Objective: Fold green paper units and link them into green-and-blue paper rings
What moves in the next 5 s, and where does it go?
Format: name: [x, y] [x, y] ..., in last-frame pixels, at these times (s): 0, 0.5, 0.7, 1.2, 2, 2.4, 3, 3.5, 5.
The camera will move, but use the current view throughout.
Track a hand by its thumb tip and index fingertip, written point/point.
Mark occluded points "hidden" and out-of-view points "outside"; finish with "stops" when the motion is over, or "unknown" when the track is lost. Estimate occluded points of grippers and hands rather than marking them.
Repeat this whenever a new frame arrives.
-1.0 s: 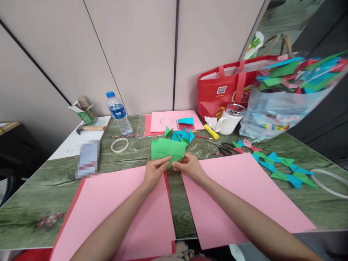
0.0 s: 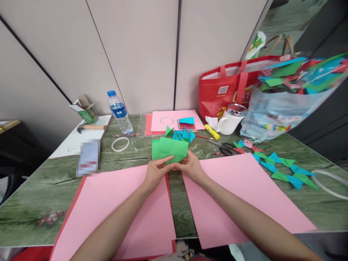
green origami paper: [173, 150] [172, 149] [171, 149] [171, 148] [173, 149] [172, 150] [173, 155] [171, 152] [172, 158]
left hand: [174, 165]/[173, 157] [172, 164]/[173, 157] [172, 164]/[173, 157] [171, 162]/[171, 156] [172, 164]/[173, 158] [170, 164]/[171, 156] [167, 166]/[171, 159] [163, 155]/[162, 143] [166, 158]/[167, 150]
right hand: [172, 166]/[177, 155] [175, 160]/[174, 157] [177, 158]/[178, 158] [179, 156]/[180, 157] [174, 164]/[176, 157] [177, 161]/[175, 156] [182, 152]/[184, 151] [176, 158]/[176, 156] [171, 173]/[170, 167]

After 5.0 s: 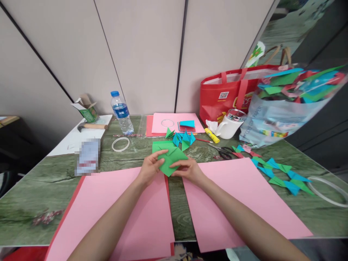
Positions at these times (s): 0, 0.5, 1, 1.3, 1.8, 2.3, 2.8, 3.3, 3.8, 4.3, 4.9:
green origami paper: [172, 159] [175, 155] [175, 154] [175, 154] [175, 153] [175, 152] [174, 151] [175, 152] [174, 152] [173, 151] [177, 167]
left hand: [167, 160]/[168, 151] [172, 164]/[171, 150] [172, 164]/[170, 152] [170, 162]/[172, 151] [173, 166]/[171, 152] [173, 166]/[172, 155] [173, 166]/[173, 158] [173, 166]/[173, 158] [173, 166]/[172, 157] [170, 163]/[170, 155] [170, 167]/[172, 162]
right hand: [171, 175]/[171, 169] [175, 162]/[178, 163] [175, 162]/[177, 161] [176, 162]/[174, 160] [175, 163]/[175, 159] [174, 163]/[175, 159] [175, 163]/[180, 159] [173, 167]/[176, 156] [176, 165]/[175, 158] [180, 162]/[175, 157] [182, 158]/[181, 155]

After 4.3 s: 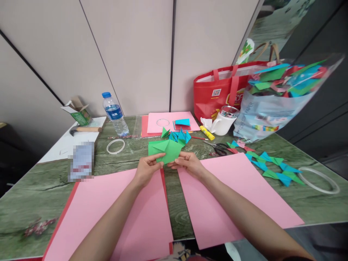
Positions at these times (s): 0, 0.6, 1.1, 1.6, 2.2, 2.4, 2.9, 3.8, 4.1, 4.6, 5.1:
green origami paper: [169, 151] [173, 166] [166, 161] [165, 161] [166, 156] stops
left hand: [165, 163]/[166, 155] [166, 167]/[168, 162] [162, 159]/[163, 151] [161, 161]/[163, 152] [163, 161]/[164, 151] stops
right hand: [176, 161]/[170, 157] [177, 157]/[177, 154] [175, 157]/[170, 156] [168, 175]/[167, 164] [170, 168]/[170, 164] [171, 163]/[173, 162] [170, 163]/[174, 160] stops

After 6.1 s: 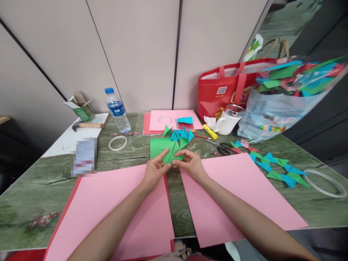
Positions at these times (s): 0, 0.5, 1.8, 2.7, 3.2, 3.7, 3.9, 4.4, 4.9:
green origami paper: [172, 154] [172, 154] [170, 153] [170, 161] [170, 159] [170, 161] [169, 161] [172, 155] [171, 158]
left hand: [174, 163]/[168, 149] [174, 164]/[168, 149] [169, 163]/[164, 147] [166, 157]/[166, 156] [168, 161]/[171, 159] [168, 162]/[171, 161] [168, 162]/[171, 161] [169, 162]/[172, 157] [170, 163]/[173, 156]
right hand: [173, 163]/[176, 156] [172, 164]/[176, 157] [178, 161]/[177, 147] [177, 158]/[176, 151] [175, 159]/[173, 158] [173, 162]/[169, 161] [174, 162]/[171, 161] [178, 160]/[177, 161] [174, 164]/[176, 158]

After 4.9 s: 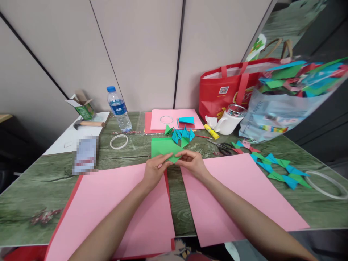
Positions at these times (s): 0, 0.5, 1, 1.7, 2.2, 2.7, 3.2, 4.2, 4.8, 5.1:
green origami paper: [173, 157] [172, 152] [172, 151] [171, 151] [171, 152] [171, 153] [170, 154] [172, 157] [166, 157] [167, 160]
left hand: [172, 162]/[174, 155] [171, 160]/[171, 158] [172, 160]/[170, 153] [172, 160]/[162, 146] [173, 161]/[169, 156] [172, 160]/[166, 154] [172, 162]/[166, 155] [169, 157]/[167, 157] [164, 154]/[162, 152] [167, 157]/[162, 154]
right hand: [176, 163]/[177, 157] [175, 162]/[177, 159] [175, 160]/[182, 157] [174, 160]/[184, 151] [173, 161]/[181, 153] [172, 164]/[175, 156] [172, 164]/[175, 157] [170, 164]/[171, 166] [176, 161]/[170, 158] [170, 170]/[166, 167]

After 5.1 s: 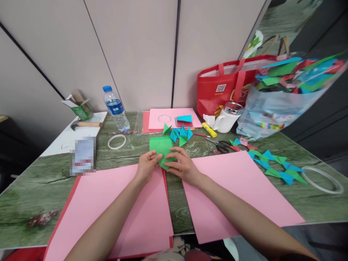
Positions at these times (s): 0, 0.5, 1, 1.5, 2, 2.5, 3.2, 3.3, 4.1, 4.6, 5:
green origami paper: [165, 159] [166, 159] [172, 156] [173, 158] [172, 158] [176, 162] [170, 159] [170, 159] [170, 159] [169, 156] [169, 155]
left hand: [165, 156]/[160, 154] [163, 152]/[162, 147] [168, 156]/[167, 156] [167, 155]/[166, 161] [167, 156]/[166, 160] [172, 160]/[171, 163] [166, 154]/[164, 160] [166, 154]/[164, 160] [166, 154]/[166, 159] [167, 155]/[164, 159] [167, 156]/[165, 153]
right hand: [168, 169]/[164, 166] [170, 164]/[166, 162] [179, 151]/[178, 148] [179, 151]/[179, 146] [178, 151]/[178, 146] [176, 153]/[173, 148] [172, 158]/[172, 154] [171, 159]/[172, 154] [174, 154]/[173, 157] [174, 156]/[176, 149] [174, 156]/[173, 152]

